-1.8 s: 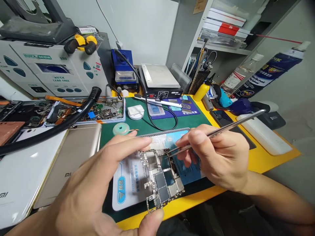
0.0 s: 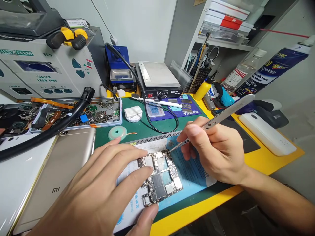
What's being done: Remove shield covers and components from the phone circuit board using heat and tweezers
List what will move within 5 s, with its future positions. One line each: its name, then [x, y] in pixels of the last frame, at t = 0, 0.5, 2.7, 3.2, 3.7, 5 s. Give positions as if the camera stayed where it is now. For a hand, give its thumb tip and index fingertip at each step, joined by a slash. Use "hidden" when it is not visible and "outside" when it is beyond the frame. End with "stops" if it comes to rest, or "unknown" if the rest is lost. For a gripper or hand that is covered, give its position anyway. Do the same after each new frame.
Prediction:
metal tweezers: [211, 123] [200, 122] [201, 120] [199, 121] [199, 121] [206, 125]
left hand: [139, 190]/[154, 172] [147, 189]/[151, 174] unknown
right hand: [184, 126]/[183, 153] [180, 121]/[182, 148] [185, 111]/[182, 141] [182, 114]/[181, 144] [179, 116]/[181, 145] [180, 125]/[190, 152]

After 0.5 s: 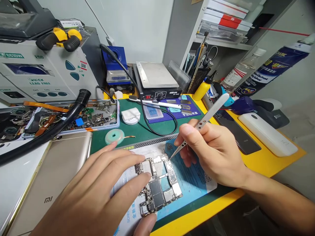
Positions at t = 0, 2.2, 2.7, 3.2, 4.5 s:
metal tweezers: [199, 127] [201, 124] [199, 125] [198, 126] [206, 130]
right hand: [178, 126]/[181, 153] [183, 115]/[180, 145] [180, 118]/[179, 148] [176, 121]/[179, 150] [178, 130]/[189, 158]

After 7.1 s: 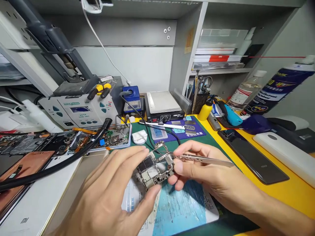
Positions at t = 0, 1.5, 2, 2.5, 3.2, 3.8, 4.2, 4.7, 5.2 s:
phone circuit board: [155, 167] [149, 173] [150, 174] [150, 174] [150, 174] [151, 174] stops
metal tweezers: [203, 160] [205, 181] [204, 189] [188, 201] [192, 207] [193, 208] [190, 207] [171, 192] [172, 192]
left hand: [147, 178]/[146, 154] [138, 182]/[147, 160] [139, 179]/[149, 159] [139, 180]/[150, 160] [138, 182]/[149, 162] [140, 185]/[149, 161] [140, 185]/[150, 162] [139, 185]/[150, 161] [141, 182]/[148, 160]
right hand: [171, 171]/[175, 158] [177, 185]/[182, 186] [173, 196]/[177, 194] [150, 208]/[162, 194] [170, 213]/[174, 208] [169, 213]/[175, 211] [163, 205]/[176, 212] [168, 207]/[174, 214] [172, 201]/[178, 208]

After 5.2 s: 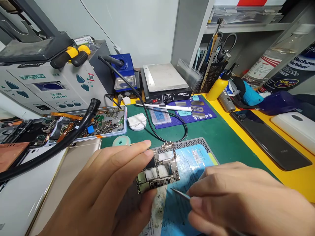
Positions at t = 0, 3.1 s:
metal tweezers: [185, 196] [236, 167]
left hand: [142, 179]/[150, 154] [162, 180]/[141, 151]
right hand: [186, 210]/[196, 220] [182, 208]/[185, 170]

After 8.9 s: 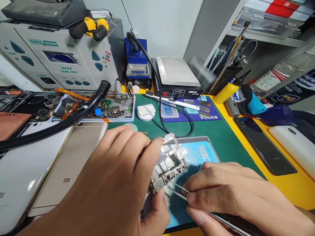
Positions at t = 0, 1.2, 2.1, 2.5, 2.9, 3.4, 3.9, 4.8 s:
phone circuit board: [165, 164] [169, 163] [170, 156] [168, 154] [167, 154] [167, 154] [166, 155] [165, 157]
metal tweezers: [217, 216] [217, 221] [253, 202] [255, 203] [255, 203] [253, 201] [256, 206] [281, 193]
left hand: [155, 178]/[164, 145] [153, 178]/[167, 145] [155, 171]/[161, 137] [157, 169]/[157, 138] [159, 164]/[157, 138] [162, 168]/[155, 137] [159, 166]/[155, 141] [160, 166]/[155, 143]
right hand: [184, 207]/[191, 215] [182, 216]/[185, 213] [187, 187]/[194, 193] [190, 189]/[193, 192] [190, 188]/[190, 188] [191, 189]/[191, 187] [191, 196]/[196, 189] [202, 165]/[210, 174]

